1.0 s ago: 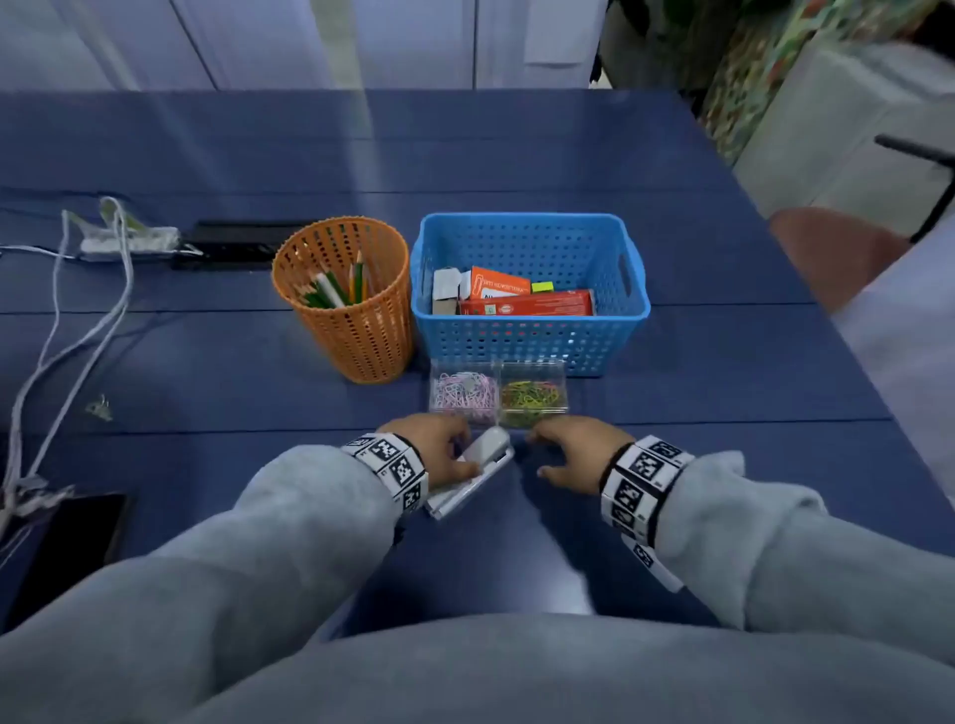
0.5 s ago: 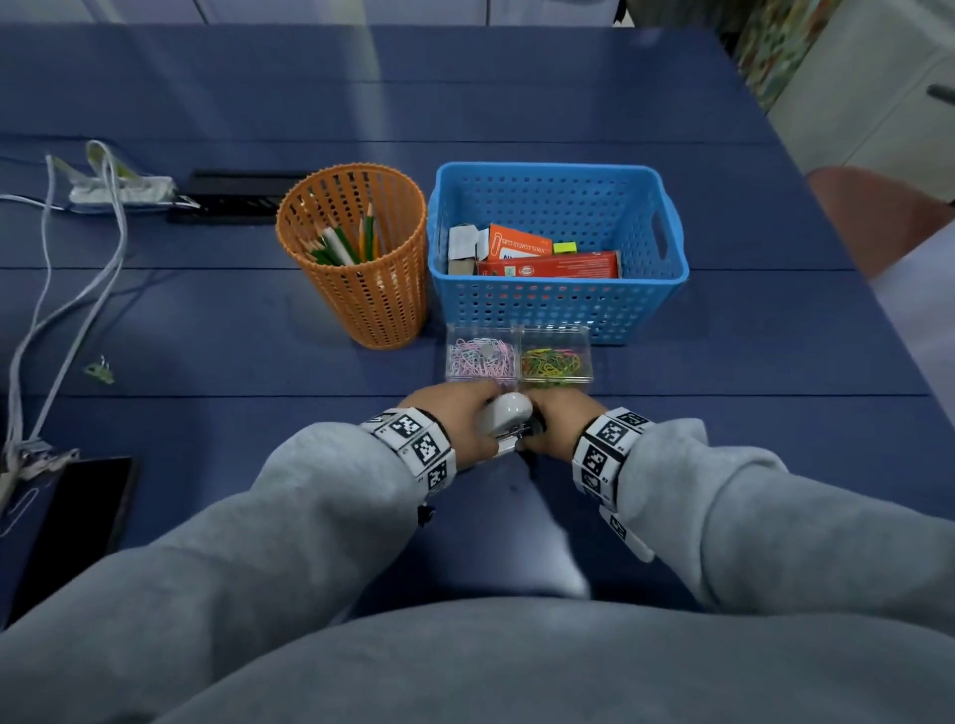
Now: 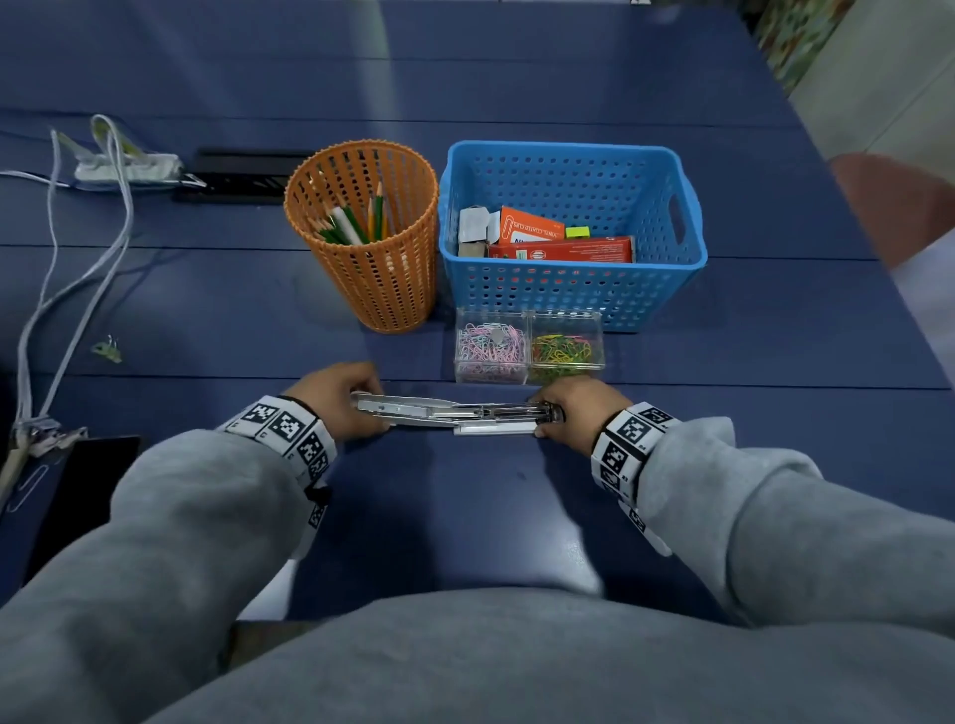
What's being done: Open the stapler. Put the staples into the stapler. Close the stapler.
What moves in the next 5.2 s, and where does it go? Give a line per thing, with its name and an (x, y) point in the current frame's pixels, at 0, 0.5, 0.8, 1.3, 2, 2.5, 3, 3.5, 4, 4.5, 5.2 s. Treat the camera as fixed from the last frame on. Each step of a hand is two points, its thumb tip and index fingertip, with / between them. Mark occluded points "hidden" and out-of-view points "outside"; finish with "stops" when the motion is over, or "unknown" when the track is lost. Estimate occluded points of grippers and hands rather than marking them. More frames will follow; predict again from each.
white stapler: (466, 415) (484, 417) (488, 418) (490, 419) (489, 417) (486, 417) (485, 416) (480, 416) (481, 416) (477, 413) (517, 404)
strip of metal staples: hidden hidden (610, 431) (574, 396) (552, 407) (527, 402) (509, 408) (509, 411) (519, 410) (518, 410) hidden
left hand: (388, 427)/(377, 407) (457, 433)/(463, 386) (474, 429)/(481, 400) (474, 429)/(481, 402) (475, 429)/(483, 403) (475, 429)/(483, 403) (476, 428)/(481, 402) (469, 436)/(478, 402) (465, 435)/(471, 404) (408, 427)/(405, 404) (516, 418)/(519, 386)
right hand: (534, 430)/(528, 397) (551, 427)/(544, 390) (604, 443)/(593, 408) (557, 403)/(555, 393) (538, 413)/(539, 398) (523, 413)/(518, 401) (515, 421)/(513, 407) (496, 426)/(489, 403) (511, 418)/(508, 393) (547, 419)/(547, 406) (537, 418)/(542, 404)

